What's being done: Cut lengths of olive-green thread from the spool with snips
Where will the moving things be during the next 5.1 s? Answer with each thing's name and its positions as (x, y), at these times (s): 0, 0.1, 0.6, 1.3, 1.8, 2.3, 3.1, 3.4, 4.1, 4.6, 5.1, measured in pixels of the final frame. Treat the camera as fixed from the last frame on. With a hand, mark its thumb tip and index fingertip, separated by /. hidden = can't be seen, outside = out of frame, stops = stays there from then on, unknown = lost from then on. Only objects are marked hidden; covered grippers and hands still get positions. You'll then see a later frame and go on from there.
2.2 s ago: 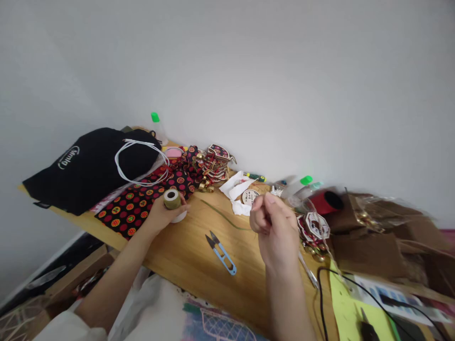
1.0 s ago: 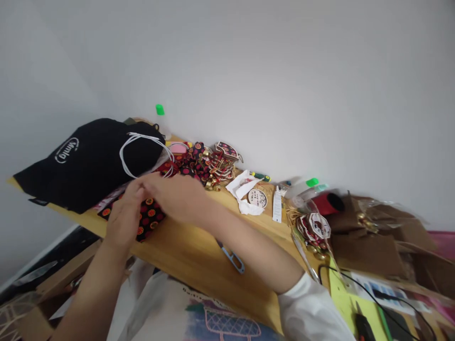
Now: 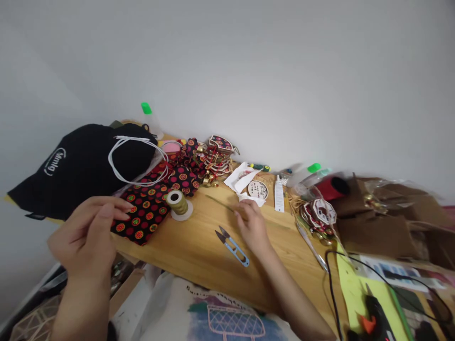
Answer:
bunch of olive-green thread lengths: (224, 205) (230, 209) (239, 214) stops
left hand: (112, 206)/(125, 221) (124, 207)/(135, 221) (218, 215)/(217, 217) (222, 207)/(222, 212) (205, 180)/(198, 182) (222, 207)/(221, 212) (223, 205)/(221, 211) (224, 204)/(219, 209) unknown
right hand: (237, 212)/(233, 207) (248, 212)/(243, 208) (261, 215)/(254, 211) (266, 215)/(259, 211) (266, 216)/(259, 212) (264, 215)/(258, 212) stops

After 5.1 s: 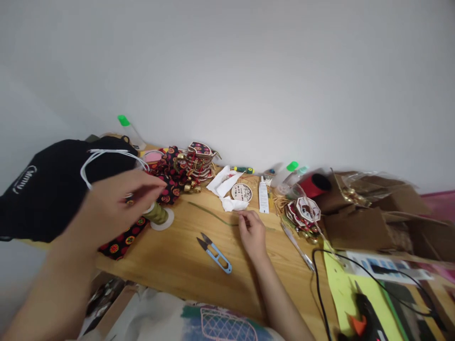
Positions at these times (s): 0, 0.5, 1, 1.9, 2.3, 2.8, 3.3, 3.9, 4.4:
bunch of olive-green thread lengths: (222, 220) (230, 223) (215, 215) (231, 224) stops
left hand: (160, 190)/(163, 188) (222, 224)/(224, 225) (242, 233)/(244, 232) (270, 231)/(270, 231) (270, 228)/(270, 232) stops
right hand: (242, 217)/(236, 215) (268, 208)/(263, 209) (272, 228)/(269, 223) (278, 231)/(273, 232) (278, 233)/(274, 230) (277, 231)/(272, 232) stops

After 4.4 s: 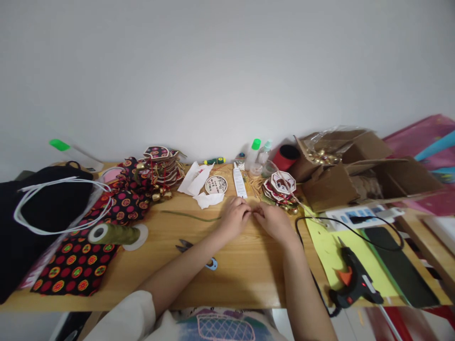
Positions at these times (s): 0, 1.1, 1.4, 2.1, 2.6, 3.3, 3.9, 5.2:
right hand: (256, 213)/(254, 214) (257, 211)/(257, 214) (256, 212)/(255, 213) (256, 210)/(256, 214) (256, 210)/(257, 214) (257, 210)/(257, 214) (257, 210)/(257, 214) (214, 265)/(218, 258)

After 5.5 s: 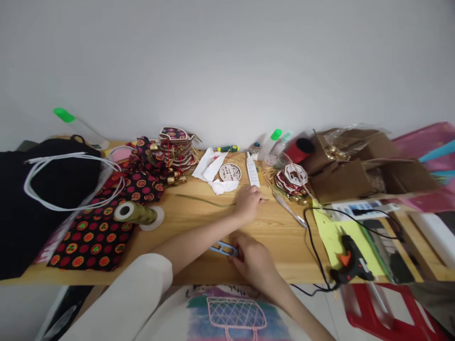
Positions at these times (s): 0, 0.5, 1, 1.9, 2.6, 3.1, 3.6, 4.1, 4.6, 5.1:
blue thread snips: (220, 247) (282, 237) (278, 224) (272, 218) (277, 222) (275, 221) (272, 221) stops
right hand: (235, 255)/(234, 249) (283, 248)/(286, 256) (278, 227)/(278, 222) (273, 226)/(272, 220) (277, 225)/(275, 223) (275, 227)/(274, 222) (274, 227)/(272, 222) (273, 226)/(271, 222) (275, 227)/(274, 222) (275, 230)/(273, 231)

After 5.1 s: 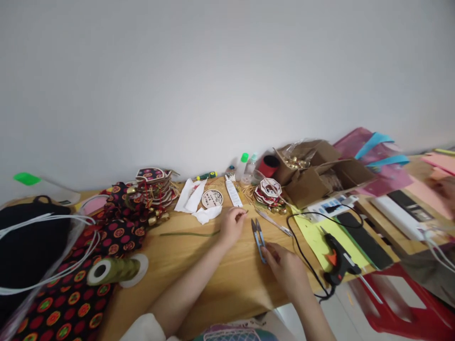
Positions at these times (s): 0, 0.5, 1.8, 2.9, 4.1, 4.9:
bunch of olive-green thread lengths: (205, 234) (204, 234) (204, 233) (254, 216) hidden (171, 249)
left hand: (244, 215)/(247, 216) (243, 214)/(246, 215) (247, 215)/(246, 213) (261, 214)/(256, 222) unknown
right hand: (264, 247)/(264, 248) (253, 203)/(250, 206) (246, 208)/(246, 209) (256, 210)/(254, 214) (246, 208)/(236, 210) (221, 192)/(212, 190)

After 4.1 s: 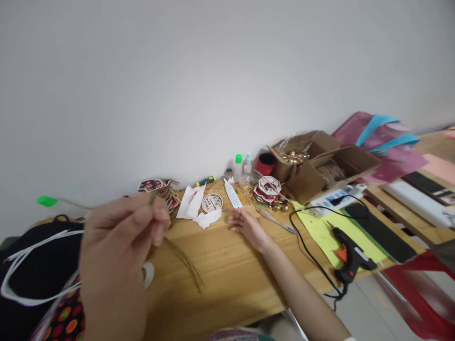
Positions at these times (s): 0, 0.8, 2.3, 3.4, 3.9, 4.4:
bunch of olive-green thread lengths: hidden (155, 252) (170, 241) (171, 235) (168, 225) (176, 221)
right hand: (242, 209)/(234, 211) (202, 195)/(196, 194) (173, 222)/(189, 254) (175, 223)/(179, 252) (178, 232)/(163, 228) (183, 230)/(169, 223)

